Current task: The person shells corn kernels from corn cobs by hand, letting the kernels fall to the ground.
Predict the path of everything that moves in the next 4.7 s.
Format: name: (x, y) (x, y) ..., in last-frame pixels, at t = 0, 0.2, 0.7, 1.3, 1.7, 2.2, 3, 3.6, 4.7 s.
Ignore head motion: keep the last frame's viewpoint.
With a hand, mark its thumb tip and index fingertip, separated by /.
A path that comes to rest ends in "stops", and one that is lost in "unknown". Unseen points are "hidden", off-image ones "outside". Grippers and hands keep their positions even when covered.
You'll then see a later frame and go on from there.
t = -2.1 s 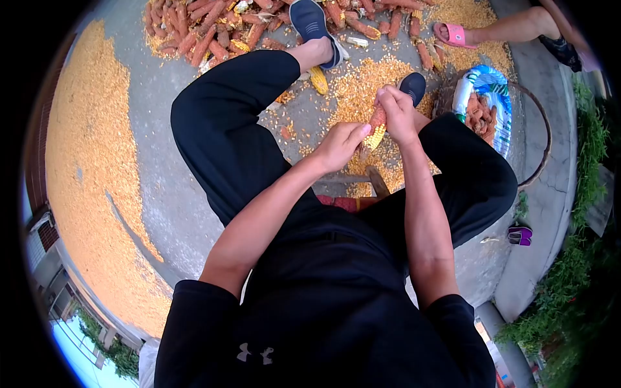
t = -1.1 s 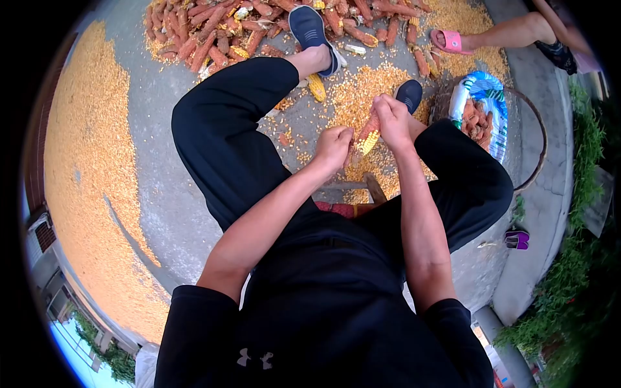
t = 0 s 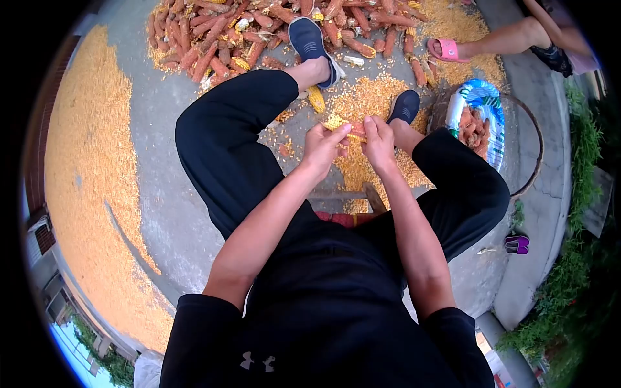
left hand: (347, 125)/(344, 126) (347, 121)/(347, 120) (353, 144)/(346, 135) (346, 148)/(342, 142) (349, 151)/(347, 147) (351, 144)/(345, 138) (354, 158)/(352, 150) (350, 152)/(348, 147) (349, 164)/(347, 155)
right hand: (367, 118)/(364, 130) (357, 126)/(357, 133) (350, 122)/(361, 124) (353, 129)/(357, 130) (354, 128)/(349, 131) (333, 127)/(351, 133) (344, 124)/(351, 137) (350, 125)/(351, 135) (355, 127)/(354, 131)

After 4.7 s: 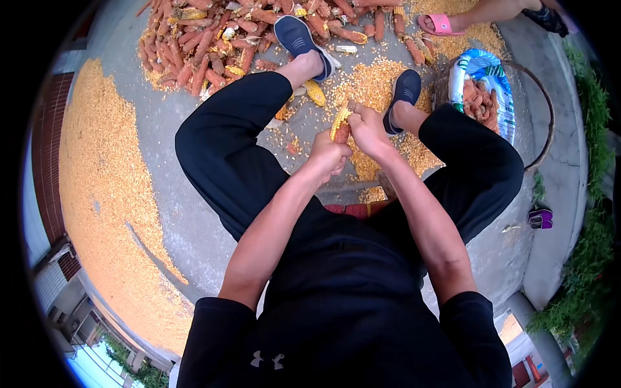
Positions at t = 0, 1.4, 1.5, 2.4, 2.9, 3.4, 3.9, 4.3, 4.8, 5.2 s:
left hand: (351, 153)/(348, 143) (351, 146)/(349, 142) (351, 147)/(347, 144) (339, 140)/(338, 132) (336, 144)/(336, 136) (339, 140)/(337, 132) (340, 144)/(339, 135) (335, 142)/(333, 135) stops

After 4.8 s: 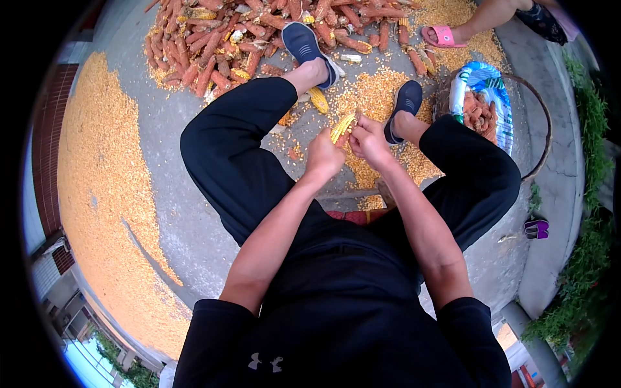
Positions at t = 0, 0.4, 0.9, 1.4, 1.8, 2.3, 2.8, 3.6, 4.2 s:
right hand: (352, 130)/(351, 133) (350, 130)/(351, 130) (351, 129)/(353, 133) (347, 128)/(347, 128) (351, 125)/(350, 132) (355, 117)/(355, 128) stops

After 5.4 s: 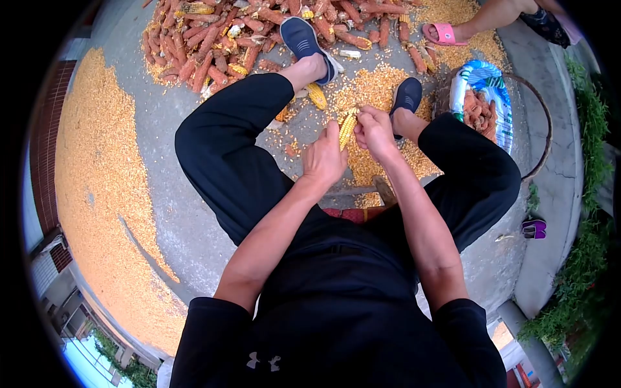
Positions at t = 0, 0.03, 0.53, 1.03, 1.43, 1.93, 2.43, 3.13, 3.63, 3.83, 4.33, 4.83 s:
left hand: (342, 149)/(333, 132) (342, 150)/(334, 133) (350, 144)/(340, 129) (349, 142)/(340, 123) (349, 149)/(341, 134) (349, 143)/(341, 129) (359, 144)/(357, 131) (356, 128)/(354, 129) (333, 118)/(348, 135) (329, 113)/(347, 131) (330, 115)/(348, 128) (337, 106)/(344, 122)
right hand: (359, 114)/(355, 121) (359, 115)/(355, 121) (358, 117)/(355, 122) (353, 113)/(350, 124) (356, 120)/(356, 124) (357, 113)/(350, 124) (356, 113)/(348, 125) (355, 107)/(349, 120) (354, 107)/(350, 117) (354, 109)/(348, 119) (345, 110)/(348, 118) (356, 106)/(351, 114)

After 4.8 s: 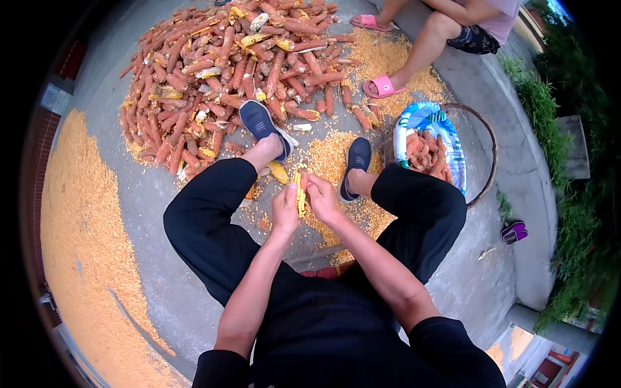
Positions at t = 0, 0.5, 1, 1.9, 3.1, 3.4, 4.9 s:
left hand: (291, 183)/(300, 195) (298, 193)/(303, 199) (302, 193)/(300, 191) (312, 204)/(302, 200) (306, 204)/(307, 189) (306, 206)/(303, 195) (304, 210)/(297, 197)

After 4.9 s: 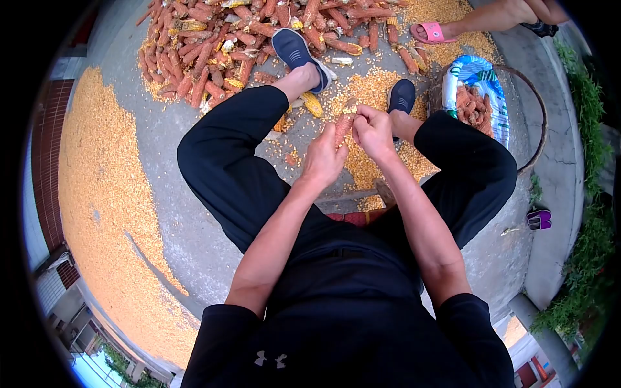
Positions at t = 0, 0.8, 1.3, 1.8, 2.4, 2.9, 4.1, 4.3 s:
left hand: (341, 145)/(334, 130) (343, 145)/(342, 131) (351, 144)/(354, 135) (321, 118)/(343, 124) (316, 111)/(337, 120) (351, 134)/(349, 130) (350, 143)/(347, 145) (347, 136)/(343, 136)
right hand: (356, 116)/(354, 125) (357, 111)/(355, 122) (356, 109)/(350, 115) (347, 117)/(349, 108) (360, 125)/(356, 106) (335, 123)/(349, 110) (345, 111)/(347, 120) (350, 107)/(349, 118)

